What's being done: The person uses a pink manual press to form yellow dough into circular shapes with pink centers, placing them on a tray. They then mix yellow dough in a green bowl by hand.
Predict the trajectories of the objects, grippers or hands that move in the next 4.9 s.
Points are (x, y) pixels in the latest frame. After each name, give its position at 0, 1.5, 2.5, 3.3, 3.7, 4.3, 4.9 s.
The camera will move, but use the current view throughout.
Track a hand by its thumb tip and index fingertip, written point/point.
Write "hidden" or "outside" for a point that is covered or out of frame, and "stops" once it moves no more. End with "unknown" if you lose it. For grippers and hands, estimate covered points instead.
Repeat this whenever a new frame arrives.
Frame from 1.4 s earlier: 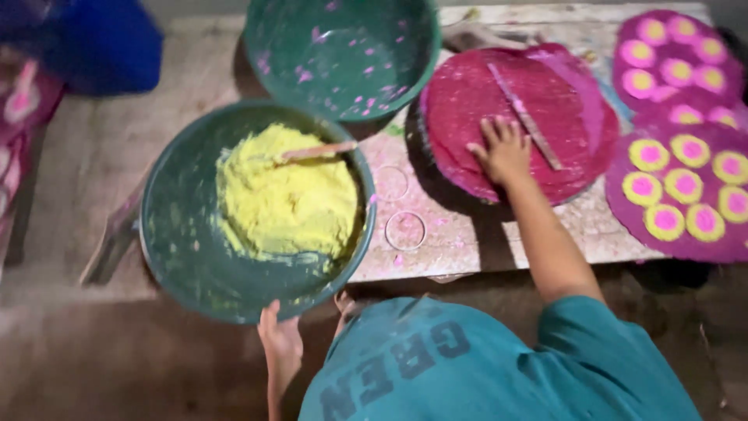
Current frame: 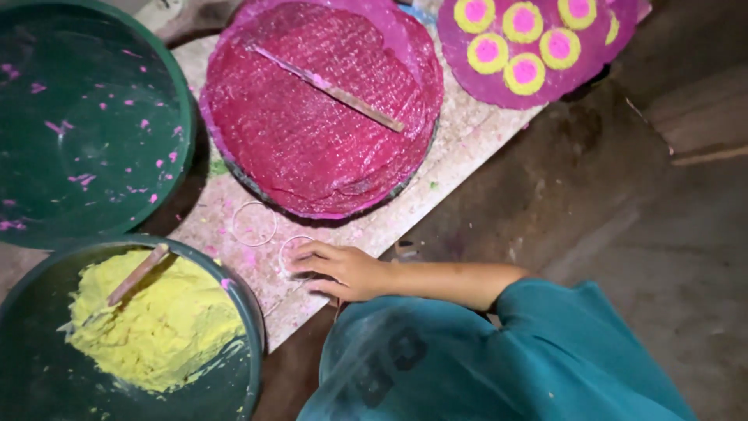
flat wooden spatula: (138, 275) (181, 343) outside outside stops
right hand: (314, 289)/(295, 271) (170, 384)/(156, 385) outside (100, 387)/(108, 357) (88, 365)/(140, 340) outside/(162, 405) (166, 399)/(160, 380)

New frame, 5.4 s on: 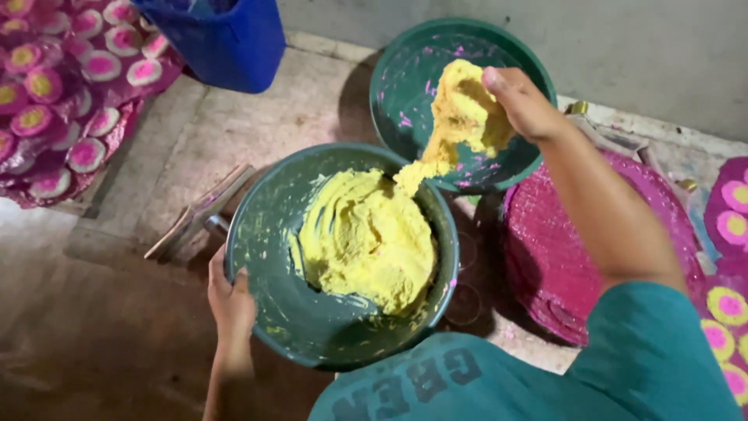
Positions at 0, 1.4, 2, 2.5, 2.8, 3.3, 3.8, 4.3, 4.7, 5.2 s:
dark green mixing bowl of yellow dough: (341, 255) (342, 258) (345, 253) (339, 250) (334, 243) (325, 243) (332, 241) (332, 236) (337, 254) (335, 249)
portion of yellow dough: (465, 111) (452, 168) (442, 159) (442, 159) (442, 159) (442, 159) (442, 159) (442, 159) (453, 168) (450, 163)
left hand: (242, 269)/(230, 247) (242, 273)/(230, 254) (247, 271)/(236, 251) (245, 269)/(232, 249) (243, 262)/(229, 242) (235, 263)/(224, 238) (240, 252)/(229, 231) (236, 254)/(225, 230) (241, 265)/(231, 244) (239, 264)/(230, 242)
right hand: (487, 72)/(460, 89) (457, 144)/(461, 151) (416, 192)/(407, 184) (452, 161)/(440, 149) (398, 182)/(392, 182) (362, 178)/(368, 187) (347, 228)/(344, 222) (499, 86)/(489, 58) (451, 140)/(446, 148) (452, 153)/(470, 150)

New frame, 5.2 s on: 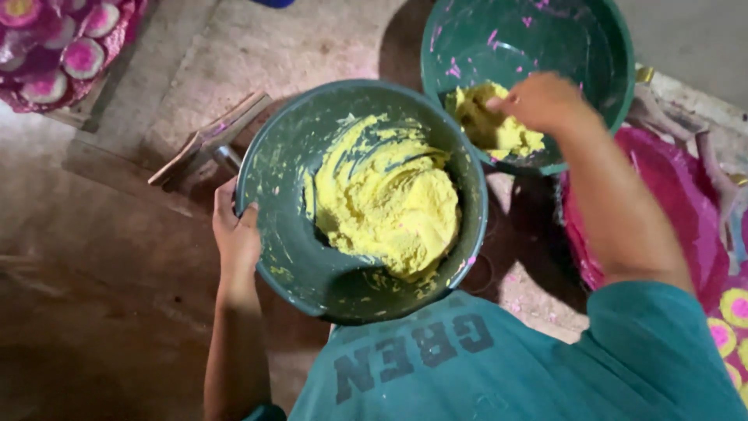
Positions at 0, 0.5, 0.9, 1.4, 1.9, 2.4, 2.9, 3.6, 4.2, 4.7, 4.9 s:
dark green mixing bowl of yellow dough: (362, 201) (355, 188) (358, 186) (361, 182) (361, 186) (364, 198) (363, 201) (361, 204) (365, 202) (367, 194) (368, 195)
left hand: (255, 205)/(247, 181) (256, 191)/(247, 168) (256, 186)/(251, 163) (253, 189)/(244, 163) (251, 189)/(240, 164) (253, 200)/(239, 175) (257, 203)/(245, 179) (256, 207)/(247, 184) (260, 206)/(248, 183) (261, 201)/(247, 179) (261, 199)/(248, 179)
right hand: (497, 108)/(515, 106) (567, 260)/(602, 243) (536, 290)/(544, 279) (525, 276)/(536, 268) (391, 263)/(372, 239) (342, 204)/(321, 191) (472, 96)/(461, 55) (513, 113)/(504, 103) (367, 139)/(370, 133) (336, 200)/(333, 194) (323, 194)/(326, 189)

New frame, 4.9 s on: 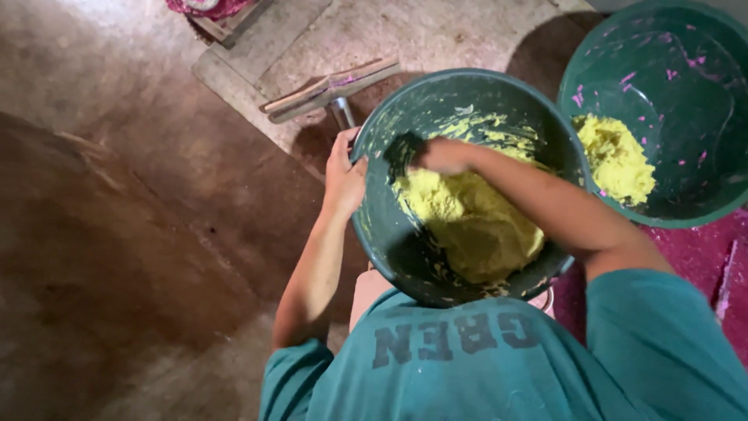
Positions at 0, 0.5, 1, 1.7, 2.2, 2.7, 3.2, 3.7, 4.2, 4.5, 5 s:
dark green mixing bowl of yellow dough: (470, 188) (474, 181) (459, 178) (453, 182) (449, 182) (448, 178) (486, 196) (459, 188) (467, 176) stops
portion of yellow dough: (614, 159) (614, 159) (607, 137) (610, 150) stops
left hand: (367, 156)/(364, 133) (367, 155)/(364, 129) (361, 150)/(360, 124) (361, 149)/(361, 125) (358, 147)/(357, 126) (357, 145)/(358, 125) (375, 140)/(371, 110) (352, 128)/(348, 89) outside outside outside
right hand: (411, 174)/(412, 171) (411, 214)/(404, 210) (625, 124)/(619, 111) (460, 222)/(457, 191) (659, 168)/(668, 153) (504, 220)/(495, 199) (506, 203)/(505, 190) (496, 197)/(512, 180) (501, 196)/(519, 188) (426, 60)/(459, 46) outside

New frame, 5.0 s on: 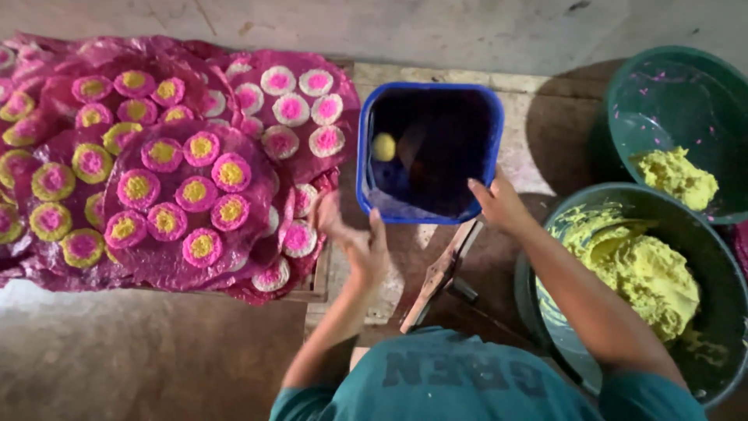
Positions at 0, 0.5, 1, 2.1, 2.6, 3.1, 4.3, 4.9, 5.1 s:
blue plastic container: (428, 152) (437, 147) (444, 154) stops
small clear plastic bag of coloring: hidden hidden (572, 65) outside (746, 370) (747, 350) outside outside outside
left hand: (383, 204)/(349, 190) (476, 134)/(474, 130) (558, 93)/(577, 64) (708, 369)/(697, 342) (693, 372)/(707, 336) (712, 350)/(718, 320) outside (731, 315)/(714, 293) (730, 315)/(713, 295)
right hand: (472, 180)/(476, 161) (489, 182)/(493, 165) (514, 151)/(528, 131) outside outside outside/(744, 361) outside outside outside

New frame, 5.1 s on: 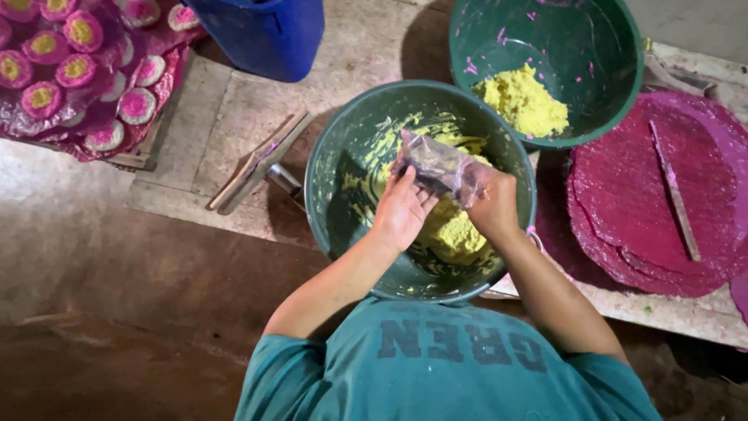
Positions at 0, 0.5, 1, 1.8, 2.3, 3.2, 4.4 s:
small clear plastic bag of coloring: (439, 167) (426, 175) (400, 161) (400, 164) (399, 164) (402, 169) (406, 172)
left hand: (409, 168)/(412, 154) (406, 178)/(402, 159) (381, 175)/(386, 165) (380, 173)/(384, 163) (379, 173)/(384, 162) (382, 172)/(389, 162) (384, 172)/(383, 156)
right hand: (461, 181)/(456, 170) (453, 179)/(446, 164) (491, 158)/(505, 143) (494, 175)/(499, 163) (472, 202)/(468, 189) (476, 190)/(476, 177) (491, 182)/(479, 160)

